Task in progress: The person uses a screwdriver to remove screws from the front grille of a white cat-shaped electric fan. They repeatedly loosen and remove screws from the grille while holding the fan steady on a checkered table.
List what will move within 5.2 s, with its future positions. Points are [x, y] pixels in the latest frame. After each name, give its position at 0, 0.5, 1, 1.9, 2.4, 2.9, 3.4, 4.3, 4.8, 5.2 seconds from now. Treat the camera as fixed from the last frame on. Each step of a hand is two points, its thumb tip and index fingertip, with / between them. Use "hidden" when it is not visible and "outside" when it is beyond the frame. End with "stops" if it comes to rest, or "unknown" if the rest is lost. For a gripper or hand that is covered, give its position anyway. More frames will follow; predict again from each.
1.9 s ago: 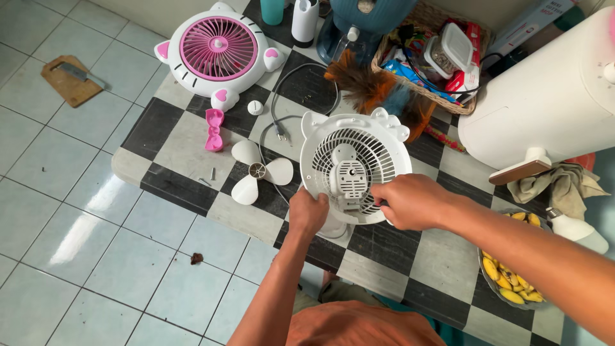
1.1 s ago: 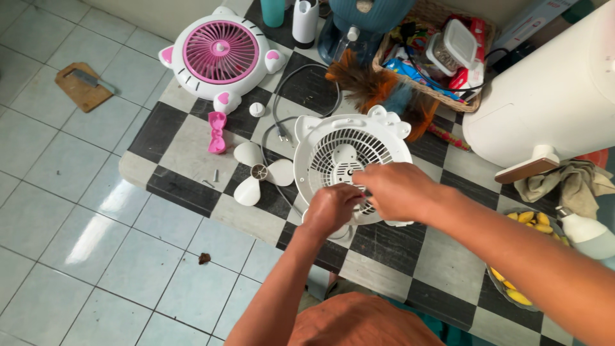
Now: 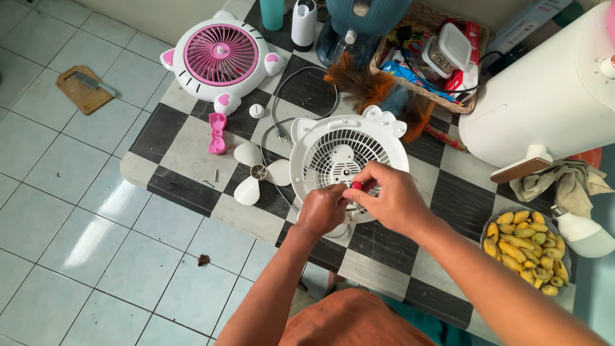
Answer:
red and black screwdriver: [357, 187] [355, 191] [349, 194] [355, 190] [352, 195] [355, 190] [354, 191] [353, 194] [368, 189] [388, 183]
left hand: [349, 198]/[345, 196] [345, 202]/[346, 196] [343, 202]/[347, 185] [350, 199]/[349, 191] [352, 204]/[350, 195] [355, 198]/[351, 190] [354, 200]/[346, 194] [353, 203]/[350, 194] [302, 180]/[282, 169] [319, 191]/[317, 185]
right hand: [348, 194]/[357, 185] [345, 205]/[354, 182] [346, 203]/[343, 191] [350, 201]/[350, 186] [351, 200]/[341, 189] [355, 196]/[345, 183] [352, 201]/[348, 187] [353, 203]/[346, 188] [370, 196]/[365, 178] [395, 192]/[391, 172]

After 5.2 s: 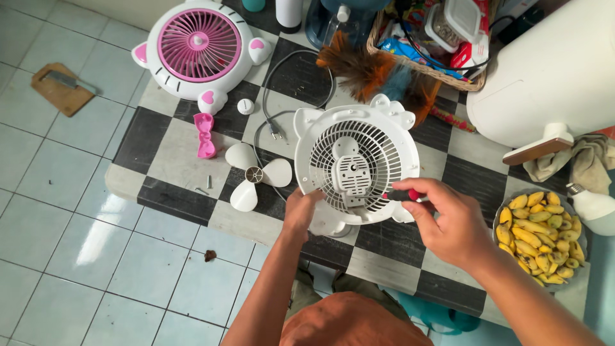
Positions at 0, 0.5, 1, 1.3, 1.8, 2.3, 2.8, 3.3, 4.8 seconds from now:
white cat-shaped fan body with grille: [357, 164] [355, 160] [354, 159] [355, 159] [361, 157] [365, 155] [371, 155] [372, 156] [368, 153]
red and black screwdriver: [396, 195] [406, 197] [397, 202] [390, 210] [397, 214] [401, 211] [398, 220] [389, 211] [399, 207]
left hand: [322, 195]/[320, 186] [320, 199]/[320, 186] [322, 197]/[325, 192] [323, 195]/[328, 192] [331, 188]/[329, 175] [337, 185]/[332, 171] [340, 184]/[332, 164] [340, 187]/[331, 166] [334, 183]/[330, 169]
right hand: [404, 205]/[399, 183] [416, 208]/[418, 188] [405, 214]/[407, 193] [394, 223]/[398, 201] [396, 219]/[396, 218] [405, 217]/[398, 215] [401, 220]/[390, 218] [411, 228]/[401, 217] [394, 211]/[392, 205]

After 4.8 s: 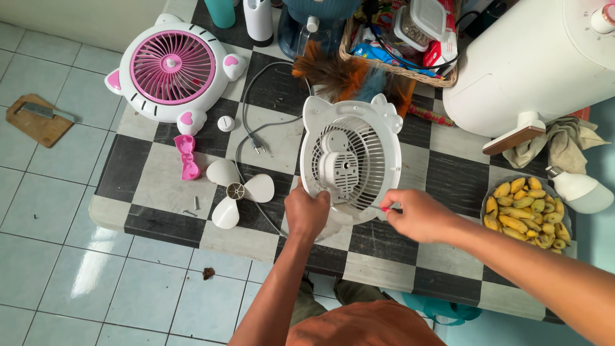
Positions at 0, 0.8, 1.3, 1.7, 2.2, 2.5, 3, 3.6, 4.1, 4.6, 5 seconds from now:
red and black screwdriver: [388, 210] [391, 212] [382, 210] [394, 216] [388, 205] [382, 209] [382, 208] [383, 208] [384, 213] [376, 207] [375, 214]
right hand: [384, 214]/[381, 208] [390, 207]/[384, 216] [397, 217]/[382, 209] [392, 210]/[391, 222] [389, 213]/[387, 207] [405, 223]/[383, 212] [388, 214]/[382, 215] [387, 216]/[382, 207] [384, 225]/[376, 213] [382, 214]/[376, 210] [392, 224]/[378, 213]

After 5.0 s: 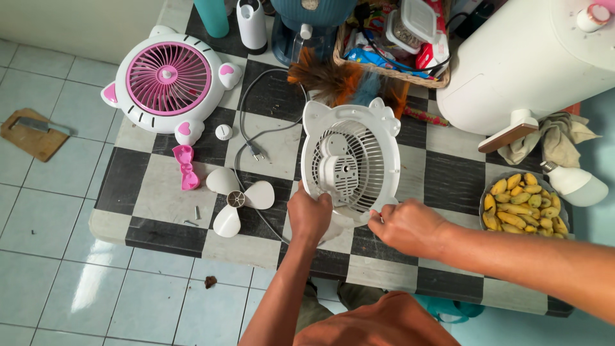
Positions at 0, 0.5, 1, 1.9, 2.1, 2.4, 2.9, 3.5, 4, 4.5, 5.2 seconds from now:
white cat-shaped fan body with grille: [351, 164] [352, 166] [351, 168] [352, 169] [347, 168] [341, 167] [341, 170] [343, 179] [334, 182] [335, 176] [336, 173]
red and black screwdriver: [376, 216] [389, 212] [373, 216] [376, 213] [368, 195] [371, 193] [359, 206] [359, 208] [366, 205] [363, 203] [356, 192]
left hand: [323, 196]/[317, 180] [325, 197]/[318, 182] [324, 196]/[318, 183] [324, 197]/[318, 185] [318, 199]/[316, 196] [315, 203]/[315, 197] [350, 218]/[349, 194] [348, 209]/[349, 204] [368, 222]/[346, 193] [353, 232]/[345, 208] [353, 211]/[336, 189]
right hand: [393, 225]/[379, 215] [391, 216]/[385, 215] [400, 223]/[384, 211] [384, 219]/[381, 211] [391, 213]/[374, 198] [361, 205]/[364, 188] [353, 217]/[351, 204] [352, 220]/[361, 206] [362, 215]/[367, 199] [376, 202]/[354, 196] [359, 203]/[357, 190]

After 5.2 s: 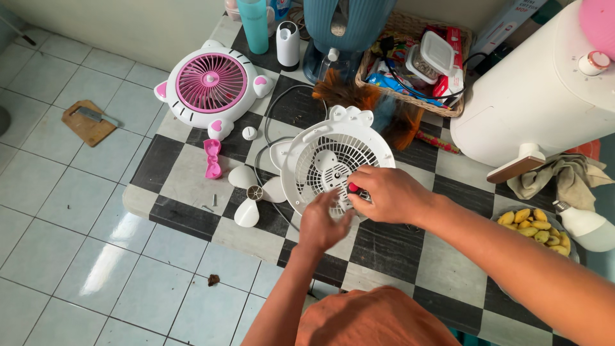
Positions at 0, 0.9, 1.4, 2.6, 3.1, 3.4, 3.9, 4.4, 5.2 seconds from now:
left hand: [350, 213]/[338, 191] [349, 201]/[347, 190] [351, 202]/[343, 191] [355, 199]/[347, 187] [356, 199]/[349, 184] [357, 198]/[351, 185] [358, 201]/[357, 183] stops
right hand: [354, 199]/[354, 189] [349, 199]/[355, 185] [348, 198]/[357, 189] [350, 196]/[356, 182] [352, 189]/[355, 180] [355, 192]/[359, 179] [359, 196]/[343, 184] [356, 189]/[357, 164] [359, 192]/[355, 180]

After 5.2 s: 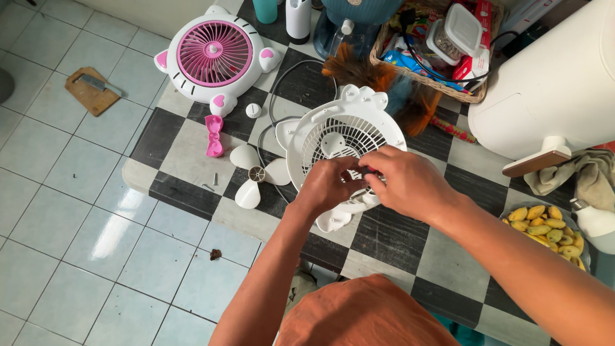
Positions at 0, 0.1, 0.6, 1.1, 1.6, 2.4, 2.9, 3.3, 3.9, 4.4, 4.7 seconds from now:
left hand: [365, 186]/[365, 165] [364, 187]/[364, 165] [350, 217]/[346, 198] [347, 226]/[346, 206] [348, 225]/[346, 205] [361, 190]/[359, 185] [360, 193]/[363, 179] [366, 185]/[362, 176] [372, 188]/[371, 173] [366, 187]/[370, 165] [369, 182]/[363, 172]
right hand: [367, 178]/[364, 164] [375, 176]/[364, 165] [384, 173]/[374, 159] [383, 171]/[374, 159] [374, 183]/[363, 174] [372, 189]/[358, 176] [370, 188]/[355, 177] [363, 182]/[368, 171] [374, 184]/[363, 172] [365, 180]/[370, 169] [364, 180]/[375, 168]

